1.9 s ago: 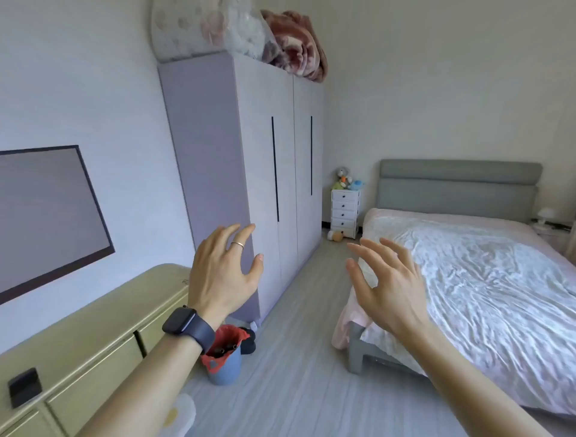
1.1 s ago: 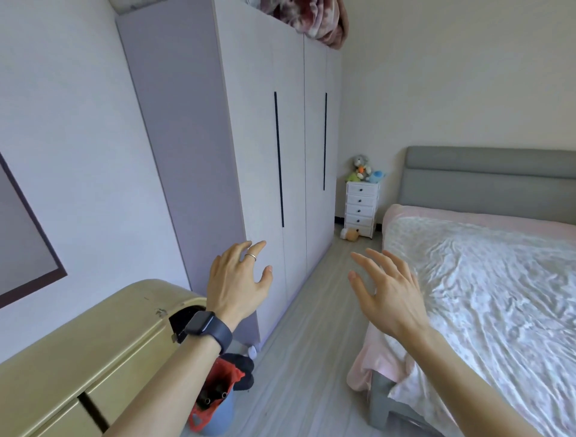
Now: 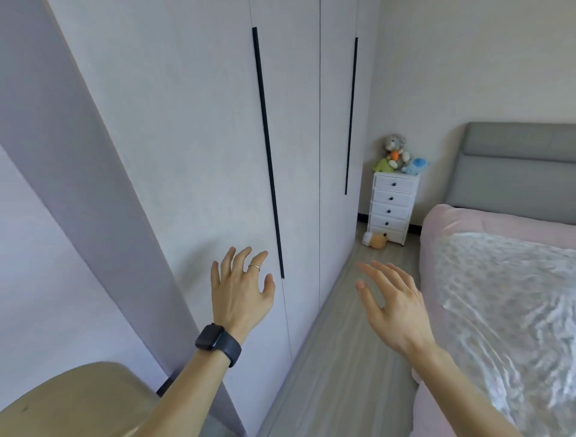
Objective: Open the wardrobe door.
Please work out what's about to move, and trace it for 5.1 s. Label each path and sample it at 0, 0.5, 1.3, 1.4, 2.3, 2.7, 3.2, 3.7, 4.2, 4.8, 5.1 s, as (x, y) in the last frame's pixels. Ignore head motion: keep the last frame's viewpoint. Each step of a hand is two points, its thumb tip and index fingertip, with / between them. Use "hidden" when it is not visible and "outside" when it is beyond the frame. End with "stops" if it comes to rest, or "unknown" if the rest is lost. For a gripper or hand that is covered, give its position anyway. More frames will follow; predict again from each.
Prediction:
wardrobe door with long black handle: (214, 198) (214, 198) (214, 198) (172, 185) (223, 180) (252, 189) (288, 196) (293, 199) (282, 212) (293, 214) (314, 198)
left hand: (266, 277)/(261, 257) (264, 179)/(260, 161) (264, 148)/(258, 146) (264, 150)/(258, 151) (296, 155)/(290, 160) (322, 160)/(318, 165) (355, 182)/(343, 166) (371, 213)/(378, 179) (369, 230)/(370, 215) (383, 269)/(372, 256) (342, 237)/(331, 222)
right hand: (362, 283)/(360, 265) (312, 181)/(307, 174) (271, 146)/(271, 126) (270, 147)/(270, 127) (284, 152)/(276, 133) (316, 184)/(299, 177) (357, 200)/(331, 187) (374, 236)/(345, 200) (364, 266)/(339, 231) (342, 265)/(329, 236) (339, 228)/(322, 217)

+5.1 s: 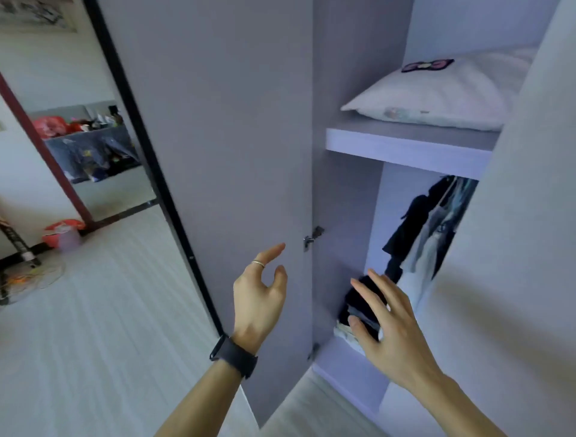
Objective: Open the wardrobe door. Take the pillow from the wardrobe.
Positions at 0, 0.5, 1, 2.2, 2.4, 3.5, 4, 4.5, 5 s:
plain wardrobe door without handle: (508, 279) (508, 279) outside outside outside outside stops
pale pink pillow with bow patch: (455, 92) (455, 92) (455, 92) (455, 92) (455, 92) (455, 92) (455, 92) (534, 91) (537, 99)
left hand: (278, 268)/(284, 245) (468, 226)/(468, 196) (504, 174)/(495, 169) outside outside (485, 367)/(517, 352) (465, 142)/(489, 109) (449, 125)/(493, 89) (440, 120)/(476, 94)
right hand: (351, 316)/(352, 280) outside (575, 195)/outside outside outside outside outside outside outside

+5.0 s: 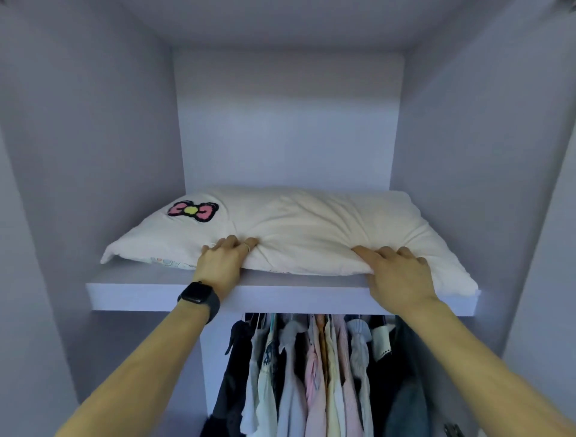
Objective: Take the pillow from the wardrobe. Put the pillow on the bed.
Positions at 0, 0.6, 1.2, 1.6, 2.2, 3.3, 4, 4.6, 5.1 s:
pale pink pillow with bow patch: (297, 234) (315, 295) (303, 295) (300, 316) outside hidden hidden hidden hidden
left hand: (229, 258)/(254, 231) (230, 284)/(204, 270) (260, 291)/(182, 279) (231, 302)/(164, 296) outside unknown
right hand: (372, 276)/(355, 247) (368, 408)/(351, 356) (278, 201)/(306, 168) (285, 236)/(337, 201) outside/(377, 406) unknown

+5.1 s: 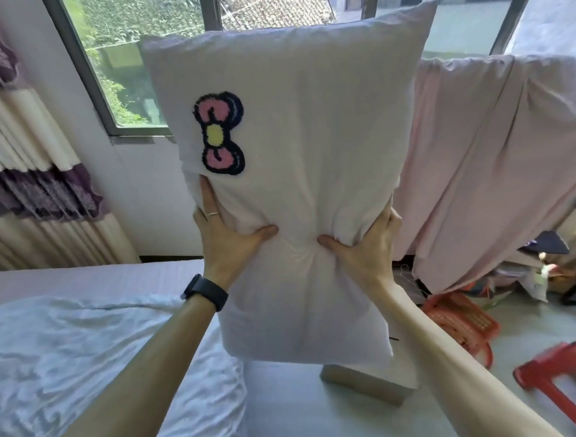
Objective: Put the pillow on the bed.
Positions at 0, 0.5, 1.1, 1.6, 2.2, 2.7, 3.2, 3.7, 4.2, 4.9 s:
pale pink pillow with bow patch: (301, 194) (246, 140) (155, 127) (98, 127) (61, 131) outside outside outside outside outside
left hand: (278, 226)/(203, 175) (239, 152)/(187, 126) (152, 131)/(102, 116) (102, 132)/(54, 120) (64, 134)/(15, 125) outside outside outside outside outside
right hand: (318, 239)/(387, 190) (264, 160)/(293, 133) (174, 137)/(188, 115) (119, 135)/(116, 111) (81, 135)/(74, 115) outside outside outside outside outside

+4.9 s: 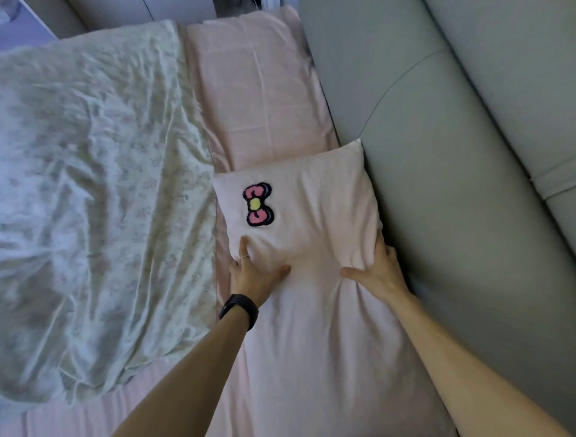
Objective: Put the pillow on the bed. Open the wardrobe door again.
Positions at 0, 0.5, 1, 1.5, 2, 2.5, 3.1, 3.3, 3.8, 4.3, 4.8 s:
left hand: (291, 264)/(242, 235) (316, 289)/(295, 255) (289, 300)/(269, 275) (175, 390)/(165, 360) outside unknown
right hand: (339, 271)/(376, 228) (326, 288)/(342, 255) (358, 301)/(378, 281) (219, 354)/(226, 320) outside unknown

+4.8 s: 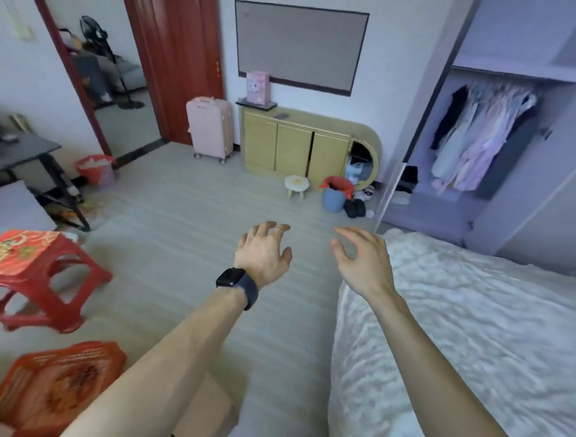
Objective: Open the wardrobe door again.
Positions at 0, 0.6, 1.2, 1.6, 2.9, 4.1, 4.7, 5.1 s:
left hand: (288, 248)/(285, 226) (346, 146)/(345, 136) (379, 127)/(383, 122) (416, 128)/(423, 125) outside outside outside outside
right hand: (334, 241)/(334, 231) (386, 146)/(385, 145) (413, 134)/(417, 137) (441, 140)/(445, 143) outside outside outside outside

